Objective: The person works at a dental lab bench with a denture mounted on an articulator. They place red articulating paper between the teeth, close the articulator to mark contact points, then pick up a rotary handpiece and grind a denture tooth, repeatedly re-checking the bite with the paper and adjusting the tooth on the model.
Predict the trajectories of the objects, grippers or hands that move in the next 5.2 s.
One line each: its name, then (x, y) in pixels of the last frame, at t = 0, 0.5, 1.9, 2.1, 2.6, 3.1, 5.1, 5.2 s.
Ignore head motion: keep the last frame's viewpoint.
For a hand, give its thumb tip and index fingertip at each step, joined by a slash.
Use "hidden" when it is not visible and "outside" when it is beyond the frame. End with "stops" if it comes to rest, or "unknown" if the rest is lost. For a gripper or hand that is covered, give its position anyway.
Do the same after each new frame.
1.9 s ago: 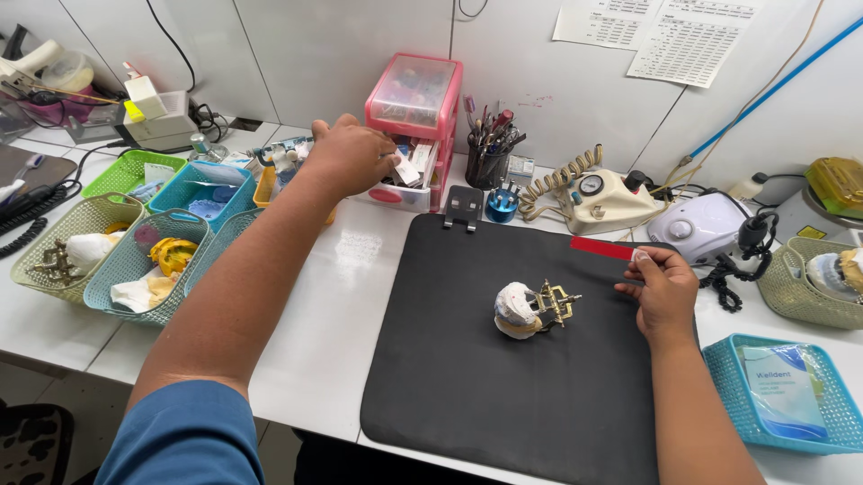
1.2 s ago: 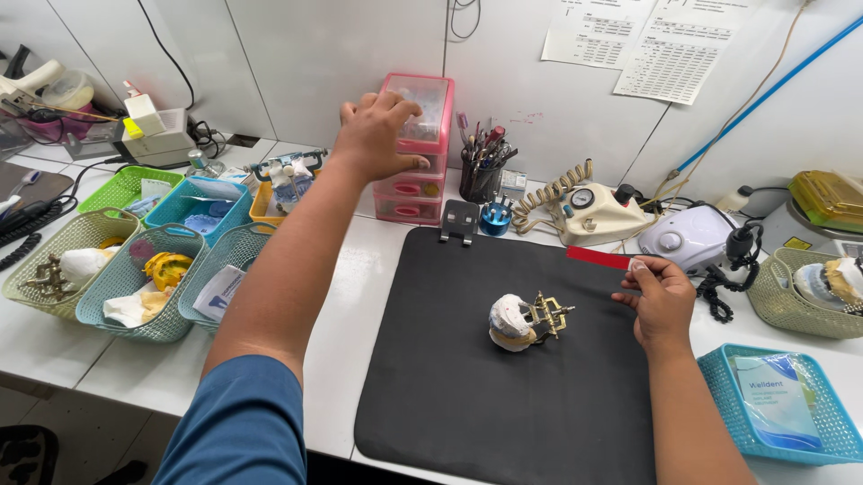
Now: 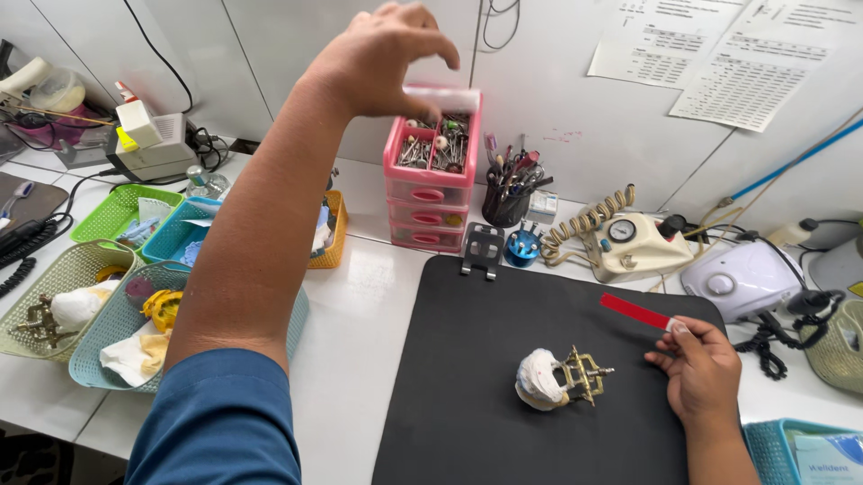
red and blue articulating paper strip: (639, 314) (646, 318) (663, 292) (658, 302) (609, 313) (543, 357) (491, 402) (490, 399)
brass articulator with dental casts: (558, 379) (558, 379) (558, 379) (558, 379) (558, 379) (558, 379) hidden (553, 358)
small metal dental bur: hidden hidden hidden (498, 288) (491, 348) (485, 399) hidden hidden
clear lid of pink drawer organizer: (442, 61) (446, 47) (448, 44) (448, 44) (448, 44) hidden hidden hidden
left hand: (440, 112)/(454, 62) (454, 40)/(452, 21) (469, 186)/(467, 171) (492, 286)/(497, 280) (489, 369)/(488, 356) (523, 361)/(521, 321) (509, 399)/(501, 408) (510, 401)/(505, 404)
right hand: (679, 324)/(675, 318) (690, 331)/(684, 326) (694, 319)/(687, 315) (680, 326)/(676, 320) (646, 341)/(645, 337) (581, 393)/(582, 388) unknown

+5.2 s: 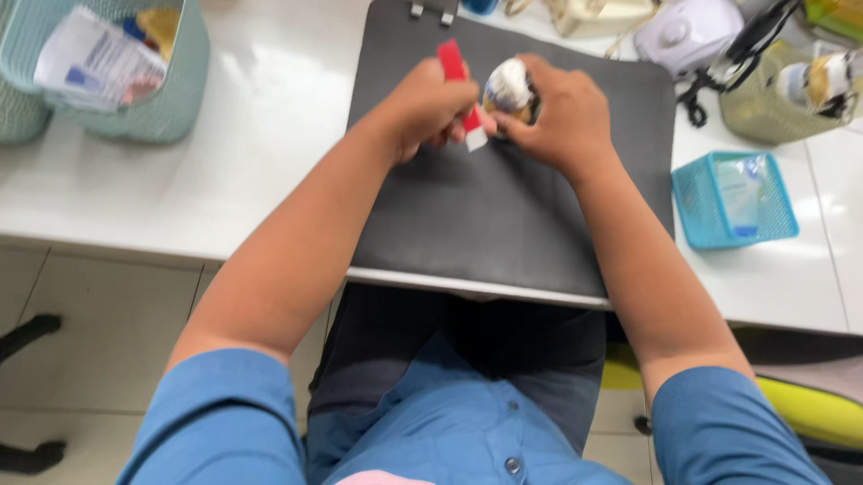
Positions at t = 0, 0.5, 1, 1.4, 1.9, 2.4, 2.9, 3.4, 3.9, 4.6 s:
red and blue articulating paper strip: (461, 94) (468, 74) (516, 84) (516, 91) (509, 93) (496, 103) (492, 104) (485, 106) (497, 94) (497, 94)
brass articulator with dental casts: (512, 92) (511, 129) (504, 145) (498, 149) (502, 150) (501, 144) (503, 145) (499, 142) (485, 144) (484, 125)
left hand: (483, 90)/(477, 99) (454, 130)/(457, 137) (483, 157)/(461, 125) (472, 151)/(476, 145) (479, 159)/(462, 153) (474, 157)/(458, 150) (473, 152)/(462, 122) (473, 151)/(462, 125) (438, 178)/(448, 126) (461, 137)/(460, 115)
right hand: (477, 108)/(499, 33) (510, 129)/(529, 68) (504, 141)/(521, 75) (497, 148)/(514, 79) (497, 154)/(515, 77) (504, 146)/(511, 77) (503, 147)/(511, 75) (496, 146)/(503, 83) (490, 146)/(485, 81) (496, 129)/(494, 73)

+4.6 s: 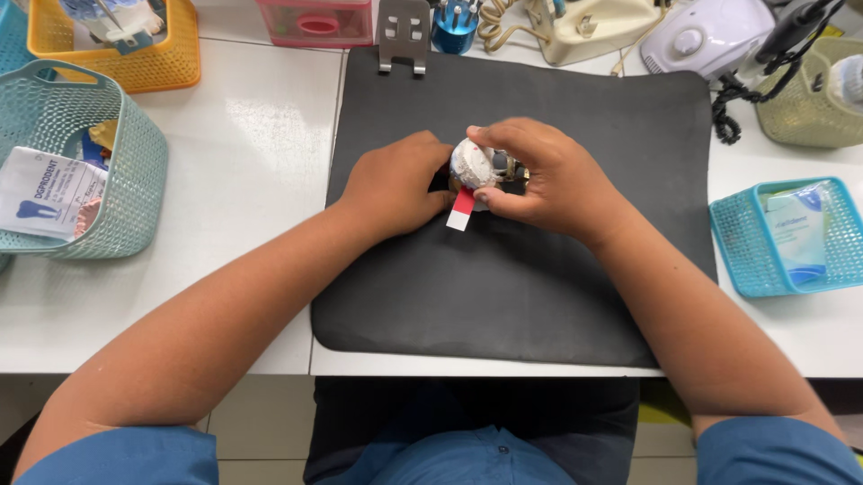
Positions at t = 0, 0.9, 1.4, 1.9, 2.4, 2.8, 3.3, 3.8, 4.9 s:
brass articulator with dental casts: (481, 168) (501, 181) (502, 182) (503, 178) stops
left hand: (451, 197)/(448, 172) (475, 216)/(466, 184) stops
right hand: (485, 193)/(475, 134) (505, 208)/(493, 145) (507, 207)/(496, 147) stops

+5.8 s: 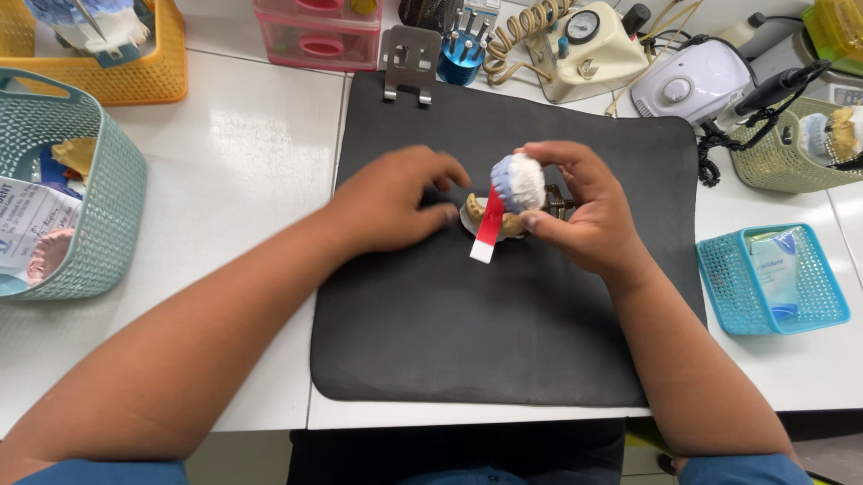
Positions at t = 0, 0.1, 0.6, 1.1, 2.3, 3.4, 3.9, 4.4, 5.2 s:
red and blue articulating paper strip: (492, 220) (492, 220) (508, 219) (475, 148) (508, 207) (402, 165) stops
brass articulator with dental casts: (515, 198) (522, 198) (518, 200) (519, 203) (525, 203) (633, 283) (618, 283) (612, 282) (606, 278)
left hand: (461, 218)/(466, 190) (457, 198)/(436, 199) (478, 253)/(459, 262) (442, 195)/(425, 200) (430, 186)/(417, 200) (507, 338)/(536, 251) (515, 350)/(543, 279) (508, 351)/(537, 282) (490, 330)/(535, 266)
right hand: (522, 222)/(528, 152) (531, 221)/(544, 145) (525, 229)/(538, 152) (528, 229)/(541, 156) (530, 230)/(543, 160) (749, 311)/(731, 211) (724, 296)/(700, 208) (720, 296)/(691, 210) (703, 278)/(676, 208)

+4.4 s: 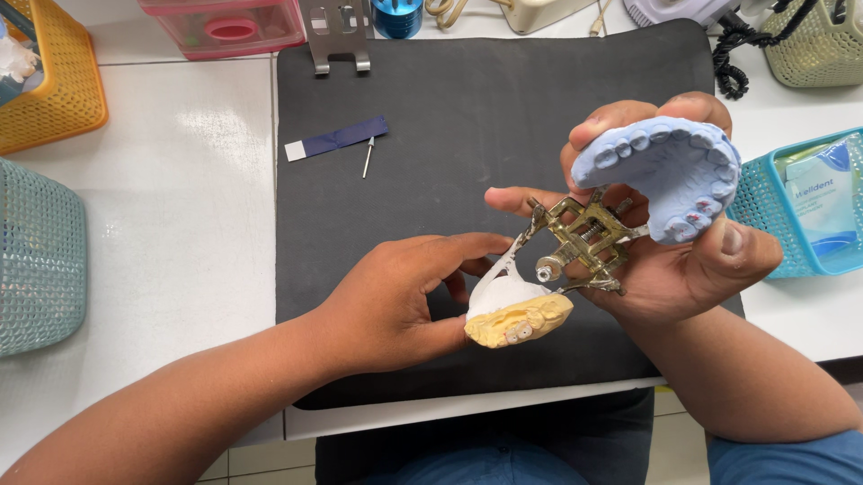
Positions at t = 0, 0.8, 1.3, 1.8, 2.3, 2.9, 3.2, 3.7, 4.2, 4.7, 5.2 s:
brass articulator with dental casts: (588, 238) (582, 233) (474, 212) (435, 230) (475, 223) (439, 259) (456, 251) (475, 245) (504, 190) (465, 171) (461, 143)
black rotary handpiece: outside outside outside outside outside (802, 28) outside outside (746, 63) (675, 110) (631, 93)
small metal dental bur: (368, 158) (368, 158) (368, 158) (368, 158) (368, 158) (368, 158) (368, 158) (368, 158) (368, 158) (368, 158) (363, 130)
left hand: (485, 328)/(509, 247) (462, 308)/(506, 229) (411, 182)/(464, 213) (386, 161)/(430, 204) (438, 178)/(446, 205) (414, 223)/(427, 222) (427, 215)/(440, 210) (449, 213)/(456, 206) (484, 158)/(495, 166) (457, 156)/(446, 146) (351, 133)/(330, 124)
right hand: (718, 241)/(673, 134) (696, 219)/(657, 135) (505, 152)/(469, 100) outside outside (712, 57)/(731, 52) outside outside outside/(753, 13) (630, 78)/(620, 87) (590, 75)/(585, 64)

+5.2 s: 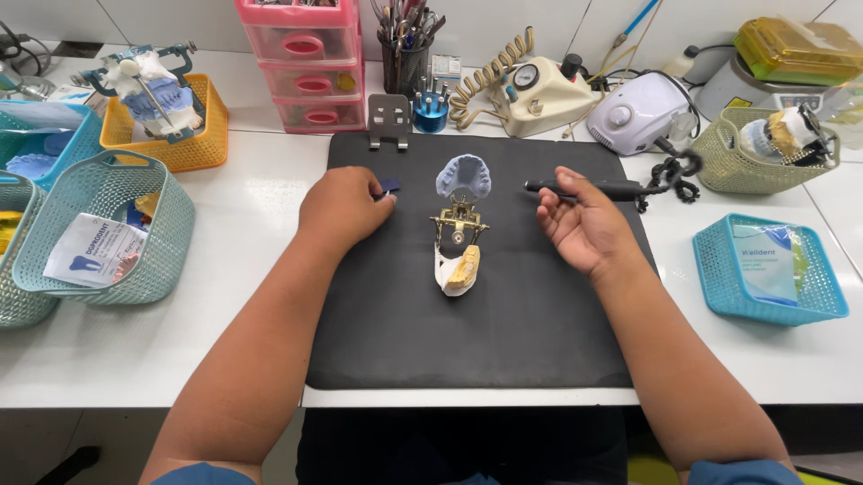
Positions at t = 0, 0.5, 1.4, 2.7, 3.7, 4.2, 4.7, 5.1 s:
brass articulator with dental casts: (460, 224) (460, 224) (460, 224) (460, 224) (465, 203) (457, 228) (481, 235) (494, 242)
black rotary handpiece: (588, 190) (577, 211) (507, 202) (498, 208) (563, 174) (556, 168) (550, 184) (568, 195)
small metal dental bur: (392, 195) (396, 180) (433, 188) (443, 192) (538, 126) (532, 130) (541, 142) (588, 167)
left hand: (387, 201)/(372, 194) (394, 182)/(384, 180) (423, 189)/(429, 186) (427, 194)/(442, 190) (474, 232)/(460, 214) (456, 307)/(444, 294) (441, 290)/(435, 282) (441, 284)/(439, 266)
right hand: (562, 178)/(559, 171) (561, 230)/(583, 199) (493, 225)/(507, 199) (492, 240)/(519, 206) (563, 172)/(548, 187) (537, 180)/(555, 190) (515, 207)/(541, 201) (520, 218)/(559, 210)

